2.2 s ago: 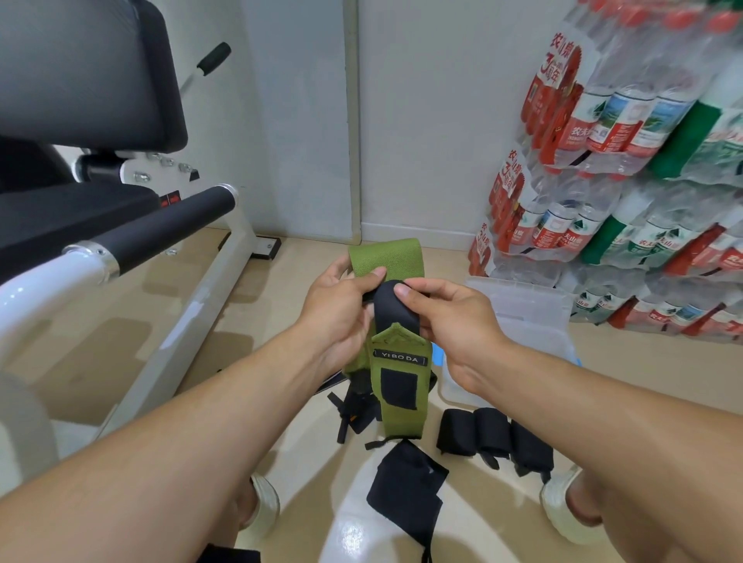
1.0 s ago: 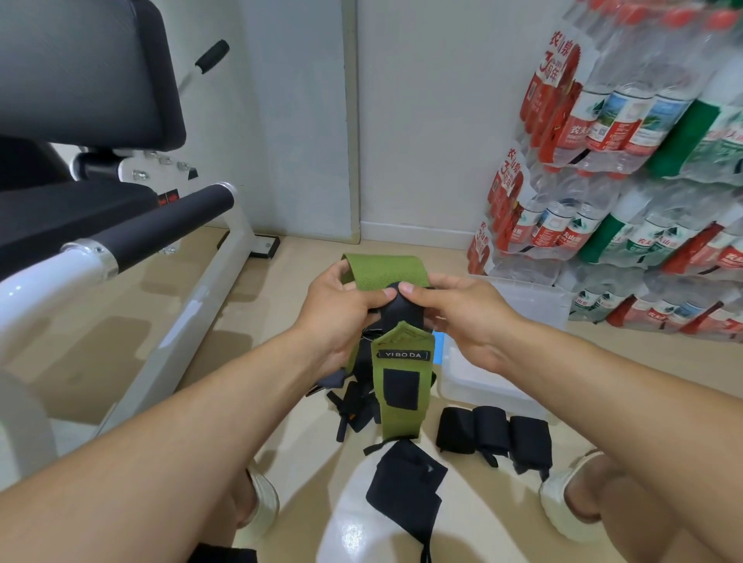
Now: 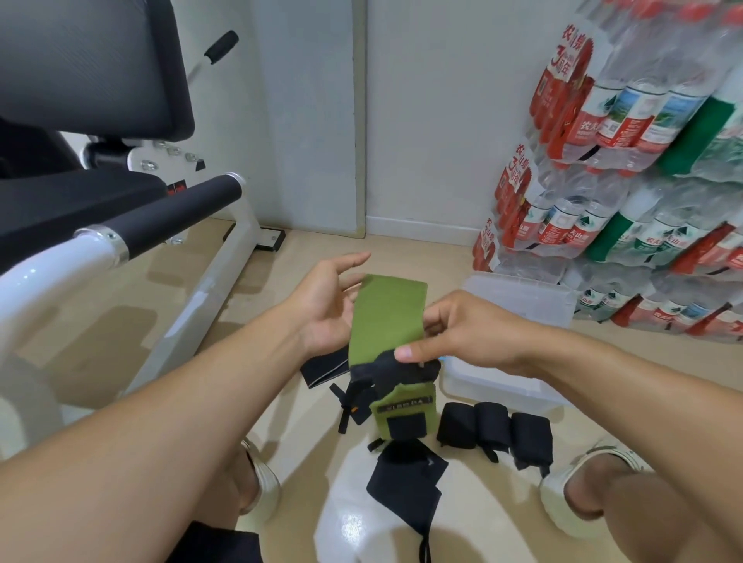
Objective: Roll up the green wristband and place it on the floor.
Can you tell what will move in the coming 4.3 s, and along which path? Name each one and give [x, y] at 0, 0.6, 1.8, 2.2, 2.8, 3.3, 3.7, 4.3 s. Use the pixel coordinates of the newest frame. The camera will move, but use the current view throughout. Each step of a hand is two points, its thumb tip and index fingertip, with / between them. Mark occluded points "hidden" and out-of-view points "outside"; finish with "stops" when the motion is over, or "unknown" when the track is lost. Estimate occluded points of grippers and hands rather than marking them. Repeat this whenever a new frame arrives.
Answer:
green wristband: [390, 342] [393, 332] [374, 367] [390, 349] [403, 347] [405, 347] [394, 342] [410, 341]
left hand: [376, 260]/[387, 279] [384, 303]/[408, 284] [392, 297]/[402, 284] [422, 284]/[415, 255] [409, 279]/[426, 265] [400, 261]/[416, 270] [400, 266]/[401, 244] [402, 258]/[422, 265]
right hand: [388, 356]/[395, 353] [441, 242]/[416, 262] [416, 285]/[410, 291] [430, 263]/[414, 261] [422, 285]/[426, 253] [419, 285]/[415, 257] [419, 292]/[416, 252] [423, 283]/[423, 251]

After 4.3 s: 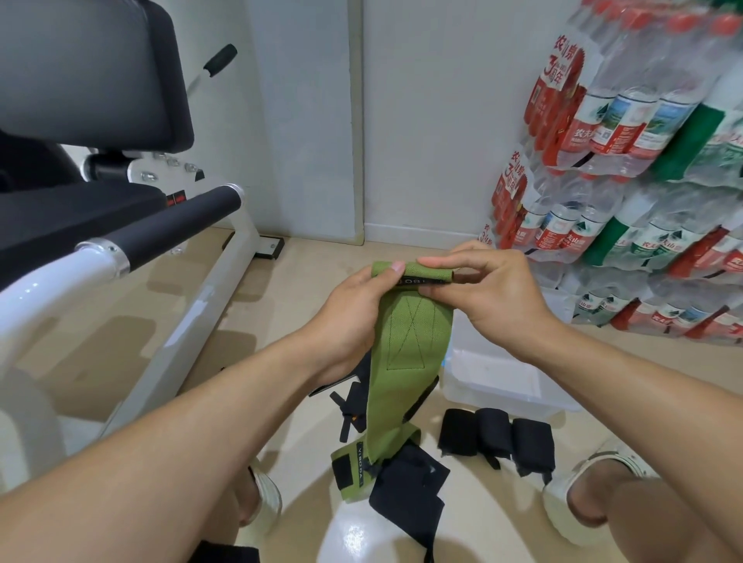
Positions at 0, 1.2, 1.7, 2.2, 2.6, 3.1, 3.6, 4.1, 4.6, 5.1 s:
green wristband: [409, 348] [407, 337] [394, 312] [395, 295] [386, 301] [389, 293] [393, 295] [391, 297] [386, 287] [393, 274]
left hand: [400, 266]/[420, 273] [388, 251]/[422, 270] [384, 235]/[375, 205] [380, 249]/[382, 216] [377, 237]/[398, 250] [382, 266]/[367, 227] [384, 273]/[375, 231] [378, 243]/[401, 255] [386, 276]/[377, 232] [391, 250]/[394, 244]
right hand: [421, 290]/[420, 259] [407, 290]/[414, 258] [419, 251]/[398, 233] [404, 250]/[405, 217] [400, 264]/[398, 232] [409, 251]/[412, 235] [391, 267]/[401, 223] [396, 279]/[397, 237] [402, 254]/[386, 242] [402, 262]/[403, 226]

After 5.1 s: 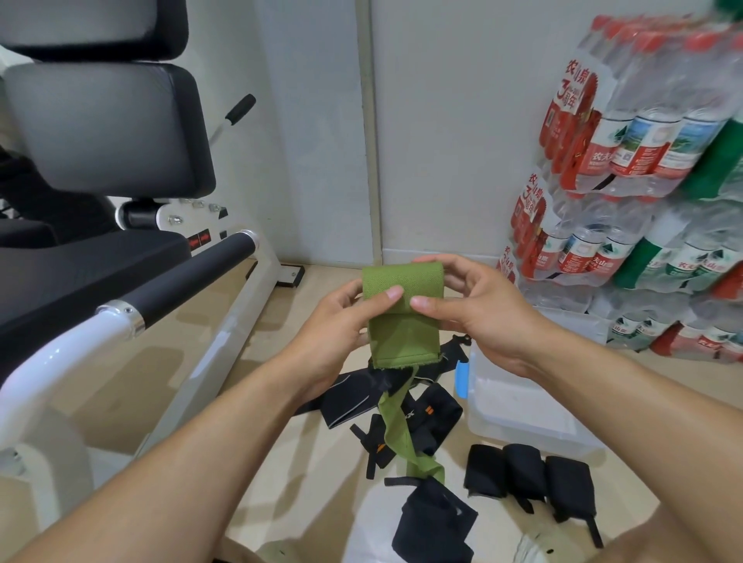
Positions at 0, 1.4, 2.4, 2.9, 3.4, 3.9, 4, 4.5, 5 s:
green wristband: [404, 316] [402, 312] [399, 323] [397, 326] [411, 336] [416, 313] [417, 310] [417, 329] [427, 310]
left hand: [400, 293]/[404, 284] [402, 310]/[388, 273] [396, 299]/[403, 321] [403, 341]/[395, 296] [411, 338]/[389, 278] [410, 289]/[420, 290] [407, 294]/[413, 284] [412, 322]/[398, 274] [409, 287]/[416, 288]
right hand: [413, 303]/[412, 266] [416, 316]/[407, 281] [416, 336]/[403, 292] [405, 333]/[393, 299] [416, 323]/[408, 277] [421, 325]/[417, 261] [420, 323]/[417, 257] [420, 292]/[410, 267] [421, 310]/[423, 263]

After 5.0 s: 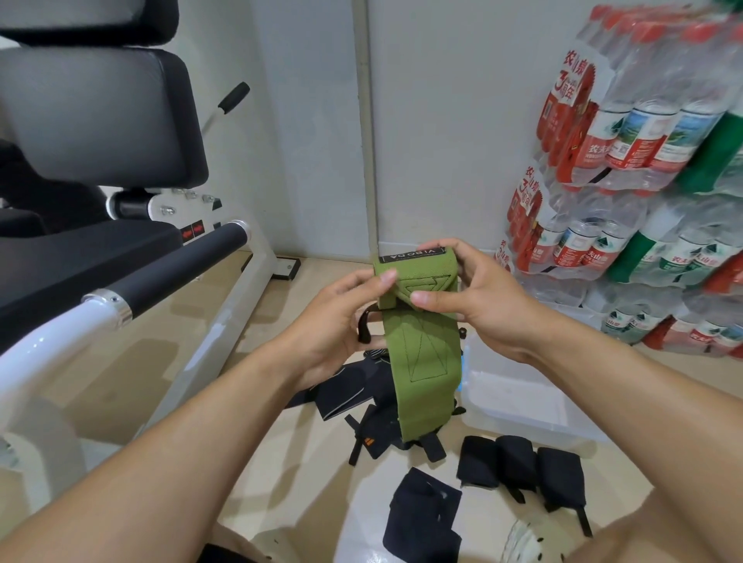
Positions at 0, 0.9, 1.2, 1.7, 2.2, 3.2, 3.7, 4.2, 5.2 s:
green wristband: [419, 302] [410, 304] [415, 300] [422, 307] [415, 300] [417, 307] [420, 296] [412, 304] [431, 320]
left hand: [401, 278]/[409, 280] [398, 324]/[389, 266] [404, 322]/[390, 264] [396, 275]/[414, 285] [397, 319]/[391, 264] [388, 333]/[384, 272] [388, 278]/[403, 281] [397, 300]/[375, 267] [452, 331]/[409, 305]
right hand: [413, 302]/[416, 255] [410, 284]/[395, 268] [411, 297]/[411, 261] [421, 319]/[428, 268] [418, 283]/[411, 246] [420, 271]/[404, 265] [420, 313]/[421, 263] [398, 292]/[434, 258] [435, 308]/[433, 310]

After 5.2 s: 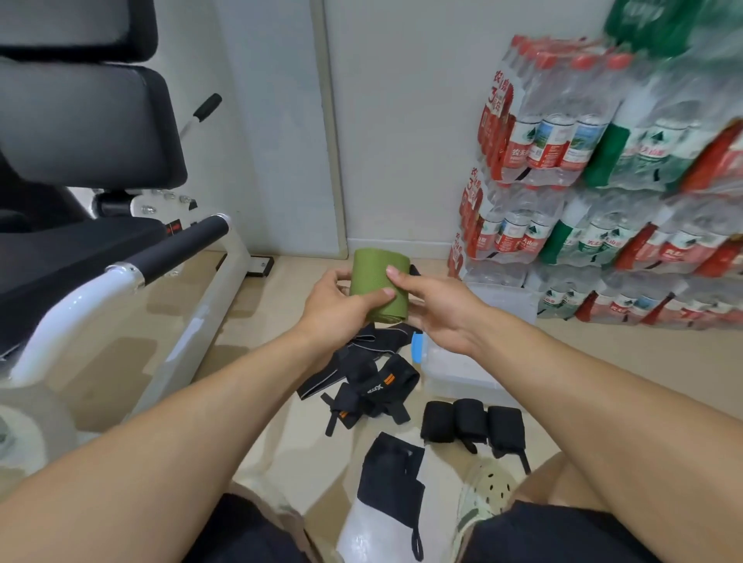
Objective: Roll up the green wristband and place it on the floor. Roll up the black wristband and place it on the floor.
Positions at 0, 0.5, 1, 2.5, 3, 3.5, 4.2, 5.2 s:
green wristband: [380, 283] [410, 350] [452, 434] [431, 450] stops
black wristband with white XTEP logo: [392, 478] [392, 478] [392, 478] [392, 478] [385, 505] [331, 397] [326, 353] [333, 348]
left hand: [397, 292]/[365, 277] [442, 355]/[403, 332] [438, 375]/[432, 333] [399, 373]/[392, 342] [364, 363]/[353, 338] [337, 345]/[337, 323] [328, 297]/[310, 324] [310, 324]/[339, 265]
right hand: [384, 276]/[385, 281] [411, 336]/[425, 324] [439, 431]/[460, 429] [391, 472]/[394, 438] [375, 510]/[372, 504] [358, 372]/[365, 373] [356, 324]/[351, 320] [340, 327]/[333, 340]

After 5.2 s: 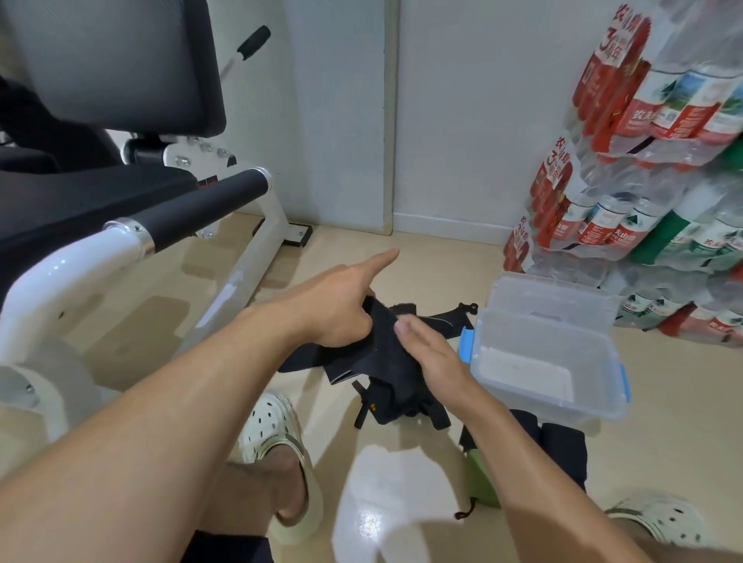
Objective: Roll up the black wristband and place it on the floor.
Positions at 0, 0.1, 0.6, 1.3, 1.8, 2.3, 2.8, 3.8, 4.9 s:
black wristband with white XTEP logo: [383, 348] [382, 346] [373, 355] [412, 361] [367, 356] [332, 374] [326, 367] [354, 295] [430, 292]
black wristband with orange stripes: [395, 403] [395, 403] [395, 403] [395, 403] [395, 403] [395, 403] [413, 365] [465, 321] [520, 348]
left hand: [357, 315]/[397, 244] [345, 305]/[382, 258] [302, 295]/[320, 286] [392, 359]/[396, 320] [378, 324]/[355, 319] [353, 328]/[353, 287] [346, 319]/[347, 287] [349, 216]/[324, 179] [427, 242]/[422, 239]
right hand: [392, 322]/[380, 334] [383, 340]/[384, 347] [424, 377]/[442, 383] [417, 342]/[412, 314] [439, 306]/[446, 300] [429, 394]/[445, 386] [435, 411]/[436, 414] [490, 157]/[486, 167] [491, 219]/[477, 221]

